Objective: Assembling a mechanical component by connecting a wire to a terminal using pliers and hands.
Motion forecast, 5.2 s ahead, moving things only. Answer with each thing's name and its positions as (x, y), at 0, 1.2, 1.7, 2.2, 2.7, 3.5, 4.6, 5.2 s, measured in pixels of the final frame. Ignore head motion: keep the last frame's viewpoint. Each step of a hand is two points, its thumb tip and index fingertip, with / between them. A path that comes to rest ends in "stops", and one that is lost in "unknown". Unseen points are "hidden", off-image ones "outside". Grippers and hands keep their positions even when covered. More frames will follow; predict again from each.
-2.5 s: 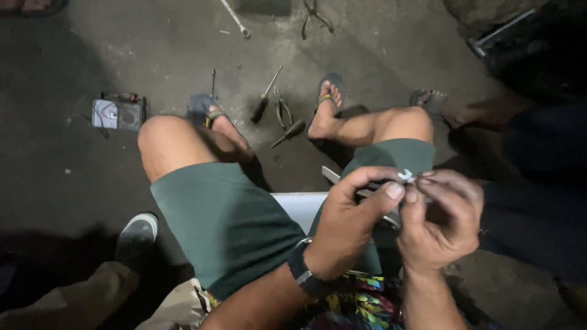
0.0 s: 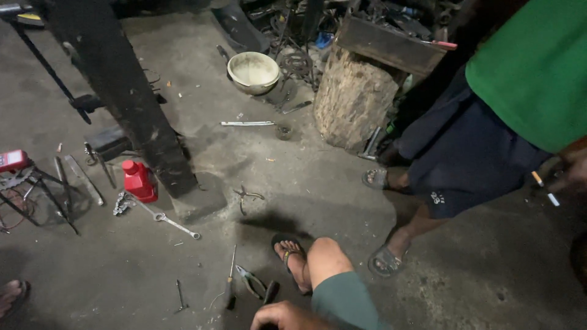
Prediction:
round metal motor end cap: hidden (222, 294) (172, 328) outside outside outside outside outside

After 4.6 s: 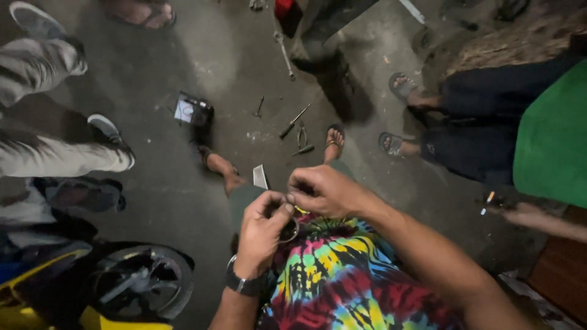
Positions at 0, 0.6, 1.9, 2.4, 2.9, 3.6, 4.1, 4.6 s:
round metal motor end cap: (287, 229) (285, 219) (110, 156) hidden hidden outside outside (107, 169)
carbon brush with copper wire and metal terminal: hidden hidden hidden hidden hidden outside outside (125, 153)
left hand: (291, 206)/(291, 205) (282, 196)/(282, 191) (93, 149)/(103, 147) unknown
right hand: (288, 197)/(296, 194) (280, 191)/(285, 185) (102, 106)/(116, 99) outside outside outside outside (190, 177)/(193, 168)

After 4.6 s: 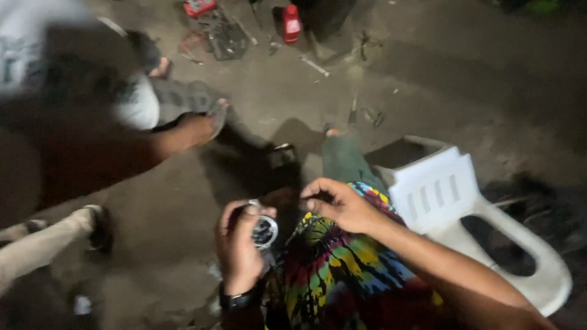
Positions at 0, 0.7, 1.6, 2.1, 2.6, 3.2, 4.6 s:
round metal motor end cap: (262, 232) (412, 126) (440, 162) (455, 148) (449, 150) (452, 158) (471, 160)
carbon brush with copper wire and metal terminal: (268, 213) (410, 92) (486, 165) (505, 129) (501, 137) (483, 150) (474, 154)
left hand: (257, 209)/(257, 207) (414, 98)/(407, 96) (425, 164)/(389, 132) (440, 156)/(440, 124) (432, 163)/(428, 130) (440, 170)/(432, 146) (467, 184)/(458, 166)
right hand: (308, 206)/(304, 200) (414, 94)/(409, 87) (498, 170)/(497, 157) (508, 149)/(509, 111) (520, 153)/(519, 129) (505, 155)/(510, 140) (485, 152)/(493, 142)

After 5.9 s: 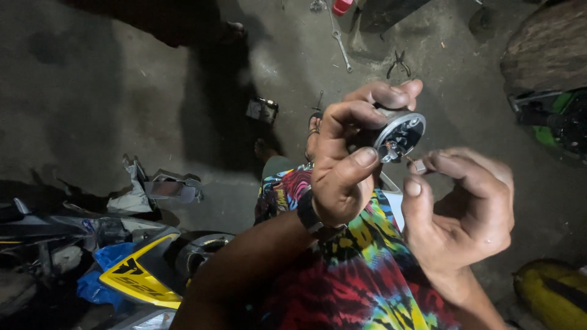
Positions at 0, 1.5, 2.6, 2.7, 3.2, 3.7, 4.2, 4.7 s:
round metal motor end cap: (398, 136) (420, 125) (429, 142) (431, 144) (444, 151) (448, 155) (446, 156) (451, 156)
carbon brush with copper wire and metal terminal: (414, 163) (447, 147) (435, 170) (437, 171) (444, 177) stops
left hand: (370, 154)/(380, 124) (390, 140)/(399, 109) (403, 153)/(417, 127) (405, 156)/(421, 129) (419, 162)/(438, 138) (422, 166)/(443, 143) (421, 169)/(442, 144) (426, 168)/(444, 143)
right hand: (418, 171)/(442, 160) (464, 152)/(454, 151) (442, 178)/(454, 180) (444, 180)/(455, 184) (449, 184)/(461, 186) (449, 182)/(461, 186) (449, 180)/(459, 186) (448, 174)/(457, 183)

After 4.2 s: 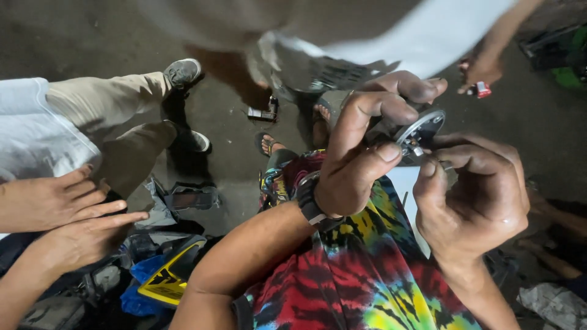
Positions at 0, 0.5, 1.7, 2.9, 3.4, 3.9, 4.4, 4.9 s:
round metal motor end cap: (418, 133) (423, 133) (406, 127) (411, 127) (406, 121) (406, 122) (403, 119) (397, 116)
carbon brush with copper wire and metal terminal: (427, 154) (429, 156) (415, 154) (410, 151) (409, 146) (413, 153) (406, 144) (416, 144)
left hand: (396, 150)/(411, 121) (399, 149)/(414, 120) (376, 143)/(390, 111) (382, 145)/(391, 118) (375, 142)/(383, 112) (376, 139)/(384, 109) (374, 138)/(382, 108) (368, 134)/(375, 104)
right hand: (431, 156)/(445, 160) (432, 149)/(443, 157) (431, 162)/(435, 163) (422, 150)/(428, 167) (414, 147)/(423, 152) (404, 152)/(424, 146) (412, 142)/(426, 147) (421, 136)/(431, 144)

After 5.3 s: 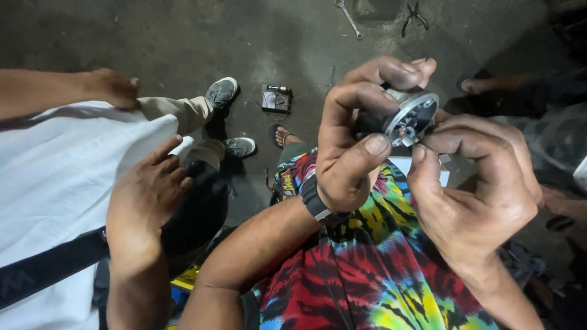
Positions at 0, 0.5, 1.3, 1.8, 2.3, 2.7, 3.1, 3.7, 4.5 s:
carbon brush with copper wire and metal terminal: (415, 143) (423, 148) (418, 135) (422, 139) (416, 143) (411, 138) (427, 128) stops
left hand: (379, 140)/(391, 110) (383, 146)/(398, 114) (373, 129)/(380, 97) (378, 140)/(390, 110) (387, 147)/(400, 120) (387, 139)/(397, 113) (374, 118)/(380, 88) (381, 121)/(387, 91) (381, 121)/(388, 93)
right hand: (430, 135)/(434, 144) (428, 139)/(436, 143) (423, 135)/(442, 130) (424, 130)/(435, 137) (418, 137)/(429, 139) (418, 133)/(428, 130) (421, 139)/(450, 125) (430, 126)/(437, 105) (426, 121)/(426, 114)

